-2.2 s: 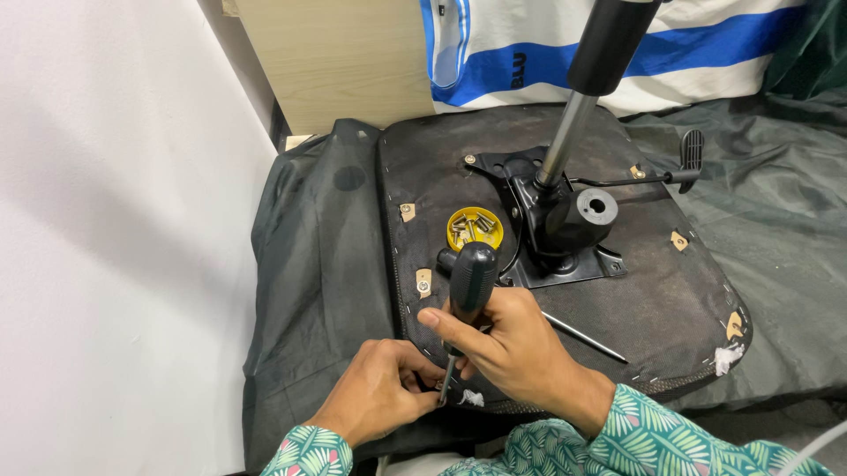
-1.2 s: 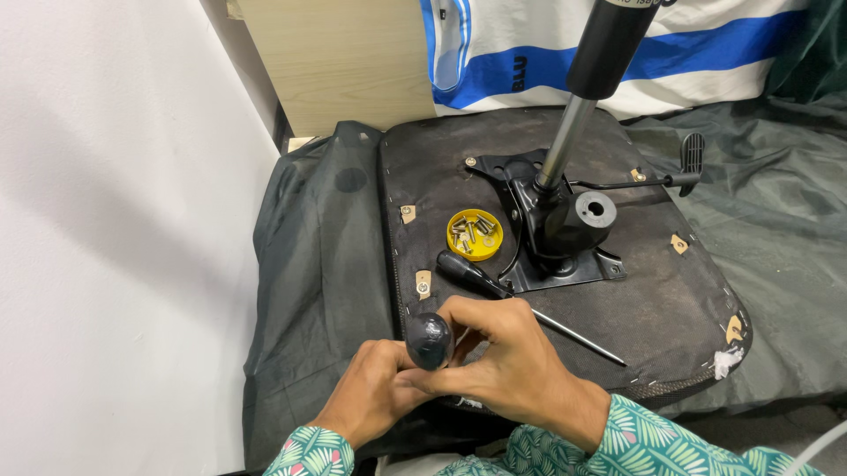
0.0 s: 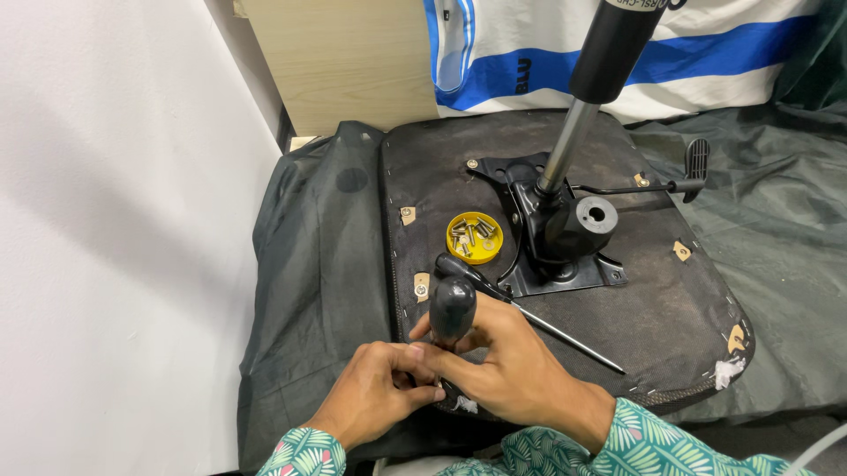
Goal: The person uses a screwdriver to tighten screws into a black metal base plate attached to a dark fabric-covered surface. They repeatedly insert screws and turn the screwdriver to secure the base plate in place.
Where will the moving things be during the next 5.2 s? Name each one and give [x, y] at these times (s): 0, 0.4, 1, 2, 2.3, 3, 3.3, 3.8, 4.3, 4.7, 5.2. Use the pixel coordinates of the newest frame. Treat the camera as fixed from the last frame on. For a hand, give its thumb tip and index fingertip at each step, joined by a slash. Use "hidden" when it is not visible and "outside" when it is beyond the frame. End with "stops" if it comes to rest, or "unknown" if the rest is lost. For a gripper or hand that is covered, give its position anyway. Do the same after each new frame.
black-handled screwdriver: [451, 317] [464, 306] [444, 339] [434, 211] [432, 216] [433, 220] [424, 221] [439, 208] [474, 184] [438, 261] [426, 284]
left hand: [439, 393]/[431, 385] [438, 395]/[430, 382] [433, 393]/[436, 378] [418, 291]/[416, 287] [424, 287]/[414, 287] [425, 286]/[413, 285] [423, 287]/[413, 284] [424, 288]/[414, 289] [422, 291]/[410, 288] [414, 295]/[418, 289] [417, 289]/[408, 286]
right hand: [419, 360]/[420, 334] [451, 346]/[431, 323] [445, 363]/[435, 357] [410, 227]/[425, 205] [407, 236]/[417, 207] [412, 240]/[424, 215] [407, 246]/[418, 212] [420, 239]/[422, 207] [440, 197]/[447, 193] [422, 280]/[427, 267] [427, 302]/[420, 281]

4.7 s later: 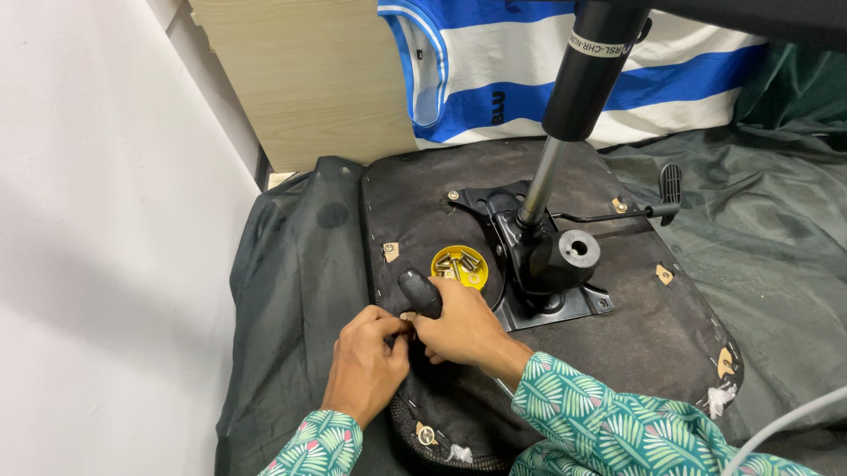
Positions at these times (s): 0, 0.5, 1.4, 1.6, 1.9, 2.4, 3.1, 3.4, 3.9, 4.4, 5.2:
black-handled screwdriver: [426, 299] [414, 324] [414, 324] [413, 324] [413, 325] [417, 300] [428, 261] [424, 264] [386, 270] [435, 235] [413, 307]
right hand: [410, 320]/[415, 305] [416, 343]/[408, 320] [417, 346]/[410, 321] [416, 346]/[409, 319] [415, 347]/[408, 320] [406, 321]/[408, 301] [390, 265]/[408, 280] [382, 266]/[400, 282] [355, 291]/[393, 268] [418, 255]/[416, 234] [409, 323]/[414, 313]

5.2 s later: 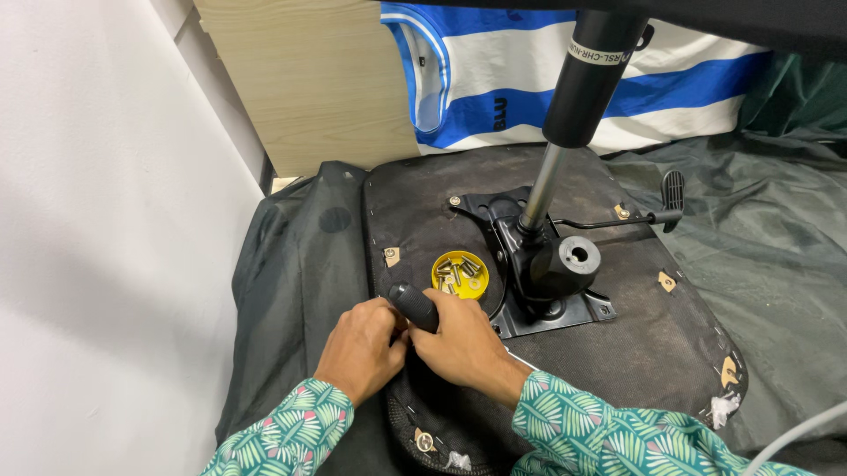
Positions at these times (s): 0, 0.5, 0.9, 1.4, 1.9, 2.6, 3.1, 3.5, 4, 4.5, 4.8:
black-handled screwdriver: [417, 311] [440, 263] [436, 275] [445, 322] [436, 386] [445, 427] [450, 430] [449, 434] [435, 435] [469, 364] [478, 388]
small silver screw: [423, 442] [423, 442] [423, 442] [423, 442] [434, 433] hidden hidden hidden hidden [440, 441] [443, 432]
left hand: [404, 335]/[401, 327] [415, 343]/[406, 330] [415, 380]/[413, 349] [432, 428]/[419, 378] [438, 452]/[428, 427] [435, 456]/[428, 430] [431, 449]/[430, 432] [432, 454]/[434, 434] [428, 449]/[427, 435] [434, 454]/[435, 430] [435, 448]/[432, 437]
right hand: [413, 327]/[417, 317] [424, 282]/[426, 267] [416, 292]/[429, 273] [415, 342]/[437, 317] [409, 415]/[422, 380] [419, 458]/[423, 421] [419, 458]/[429, 426] [412, 470]/[428, 427] [416, 469]/[415, 416] [442, 392]/[451, 380] [429, 383]/[450, 395]

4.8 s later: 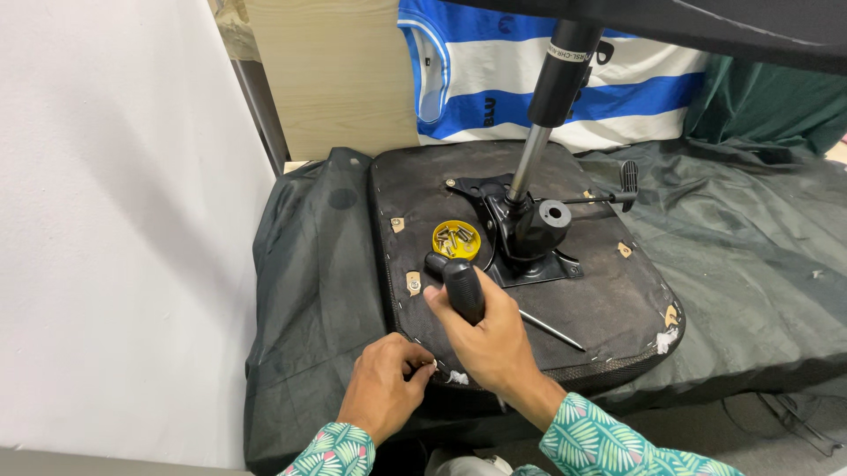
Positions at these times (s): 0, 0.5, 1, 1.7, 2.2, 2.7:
black-handled screwdriver: [466, 299] [486, 286] [467, 302] [441, 297] [445, 304] [459, 291]
right hand: [429, 295]/[445, 306] [447, 282]/[451, 302] [422, 305]/[440, 308] [420, 321]/[421, 301] [424, 334]/[422, 307] [429, 313]/[430, 293]

